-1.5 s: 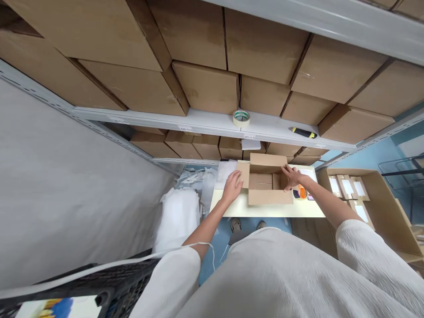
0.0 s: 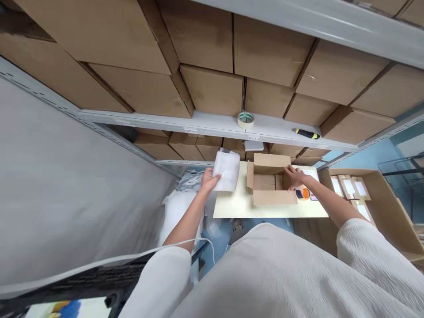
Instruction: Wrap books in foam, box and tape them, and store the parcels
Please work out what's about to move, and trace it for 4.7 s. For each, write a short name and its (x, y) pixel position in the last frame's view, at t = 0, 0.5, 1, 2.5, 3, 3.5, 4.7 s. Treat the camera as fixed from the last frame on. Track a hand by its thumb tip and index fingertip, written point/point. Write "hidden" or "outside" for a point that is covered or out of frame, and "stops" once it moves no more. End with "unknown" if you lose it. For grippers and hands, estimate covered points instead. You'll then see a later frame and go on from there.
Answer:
book wrapped in white foam: (227, 170) (264, 161) (272, 181) hidden hidden hidden hidden
orange and blue tape dispenser: (303, 193) (303, 193) (303, 193) (303, 193) (303, 193) (303, 193) (302, 174)
left hand: (221, 175)/(215, 171) (253, 165)/(248, 159) (268, 177)/(268, 171) (257, 180)/(251, 166) (255, 180)/(253, 171) (268, 191)/(267, 178) (269, 191)/(267, 178)
right hand: (288, 194)/(283, 167) (287, 193)/(284, 167) (289, 192)/(289, 164) (293, 172)/(291, 165) (287, 182)/(286, 173) (292, 183)/(292, 178) (304, 179)/(301, 177)

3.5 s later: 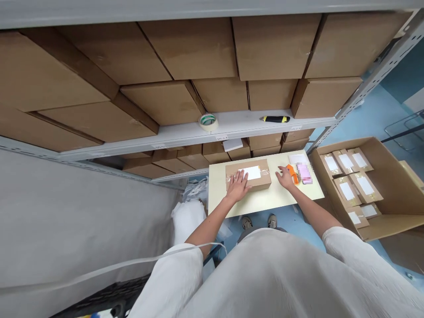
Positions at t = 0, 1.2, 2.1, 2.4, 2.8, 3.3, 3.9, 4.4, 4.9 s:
orange and blue tape dispenser: (293, 174) (281, 162) (255, 167) (255, 167) (251, 170) (253, 168) (247, 170) stops
left hand: (251, 186)/(249, 173) (252, 185)/(249, 174) (236, 168)/(237, 165) (244, 168)/(239, 165) (242, 171)/(233, 165) (224, 173)/(214, 170) (222, 177)/(214, 176) (225, 179)/(222, 176) (233, 183)/(234, 169)
right hand: (276, 172)/(276, 167) (286, 165)/(284, 164) (262, 165)/(265, 166) (261, 165)/(265, 167) (258, 180)/(253, 171) (262, 175)/(258, 169) (256, 175)/(255, 168) (255, 175)/(254, 169) (253, 176)/(249, 169)

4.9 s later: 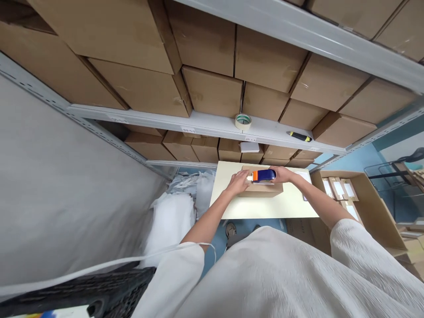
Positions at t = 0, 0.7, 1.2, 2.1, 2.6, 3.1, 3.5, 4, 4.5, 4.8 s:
orange and blue tape dispenser: (264, 176) (297, 177) (306, 178) (288, 178) (285, 186) (300, 176) (282, 141) (271, 129) stops
left hand: (248, 184)/(252, 171) (247, 185)/(250, 172) (246, 185)/(250, 172) (247, 185)/(251, 172) (247, 185)/(250, 172) (247, 185)/(251, 172) (247, 185)/(251, 173) (247, 186)/(251, 174) (247, 186)/(253, 175) (263, 187)/(269, 178)
right hand: (271, 182)/(268, 174) (306, 184)/(304, 178) (312, 185)/(311, 180) (294, 184)/(292, 179) (291, 189)/(287, 183) (301, 176)/(302, 178) (290, 148)/(287, 144) (277, 135)/(275, 129) (285, 147)/(284, 138) (301, 181)/(297, 177)

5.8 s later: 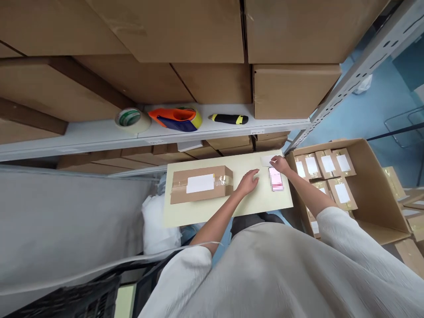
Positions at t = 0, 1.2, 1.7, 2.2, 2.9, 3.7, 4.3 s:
white shipping label: (268, 161) (269, 160) (270, 158) (270, 158) (267, 156) (254, 156) (232, 165)
left hand: (256, 177)/(260, 170) (261, 167)/(262, 163) (267, 162)/(267, 158) (266, 162)/(267, 157) (258, 162)/(257, 156) (242, 158)/(238, 153) (227, 167)/(219, 163)
right hand: (271, 161)/(271, 161) (272, 159)/(271, 159) (274, 159)/(272, 159) (274, 159)/(272, 158) (286, 158)/(283, 157) (291, 162)/(289, 160) (248, 173)/(249, 165)

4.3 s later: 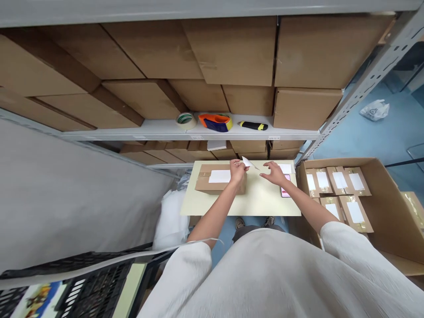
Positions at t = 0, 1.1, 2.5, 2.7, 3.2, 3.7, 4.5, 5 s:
small cardboard box: (219, 178) (219, 178) (221, 181) (223, 181) (227, 182) (272, 198) (357, 233) (366, 221)
white shipping label: (249, 163) (217, 175) (219, 179) (220, 180) (225, 182) (273, 200) (363, 235) (370, 221)
left hand: (245, 164)/(238, 160) (206, 180)/(202, 174) (208, 186)/(206, 174) (210, 188)/(205, 175) (214, 192)/(209, 177) (259, 207)/(257, 188) (343, 224)/(354, 212) (362, 212)/(375, 204)
right hand: (261, 173)/(263, 167) (227, 175)/(229, 174) (228, 186)/(235, 175) (231, 185)/(239, 174) (234, 192)/(242, 180) (282, 216)/(293, 204) (373, 261)/(391, 259) (377, 245)/(395, 253)

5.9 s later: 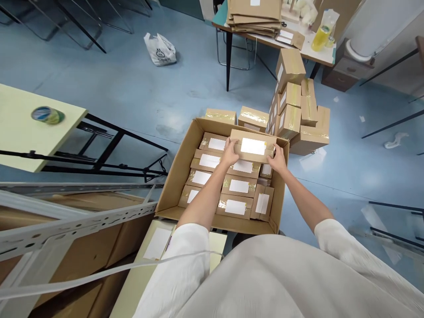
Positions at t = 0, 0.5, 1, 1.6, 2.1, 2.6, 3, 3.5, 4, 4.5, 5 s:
small cardboard box: (252, 147) (255, 149) (254, 161) (272, 162) (265, 161) (271, 161) (267, 159) (263, 156) (251, 153) (247, 149) (250, 148)
white shipping label: (252, 147) (254, 149) (255, 162) (272, 163) (265, 160) (273, 162) (267, 159) (265, 156) (253, 153) (247, 149) (249, 148)
left hand: (236, 157)/(239, 140) (239, 152)/(240, 137) (252, 162)/(241, 151) (264, 164)/(263, 152) (258, 162)/(256, 152) (263, 161)/(260, 152) (257, 159)/(255, 152) (261, 166)/(251, 152) (256, 165)/(244, 157) (250, 161)/(242, 157) (249, 168)/(247, 157)
right hand: (268, 156)/(273, 143) (268, 159)/(278, 146) (265, 167)/(269, 162) (281, 170)/(282, 167) (276, 167)/(276, 162) (282, 167)/(281, 164) (276, 165)/(279, 158) (265, 167)/(273, 153) (261, 157)/(257, 138) (255, 152)/(250, 139) (255, 154)/(252, 145)

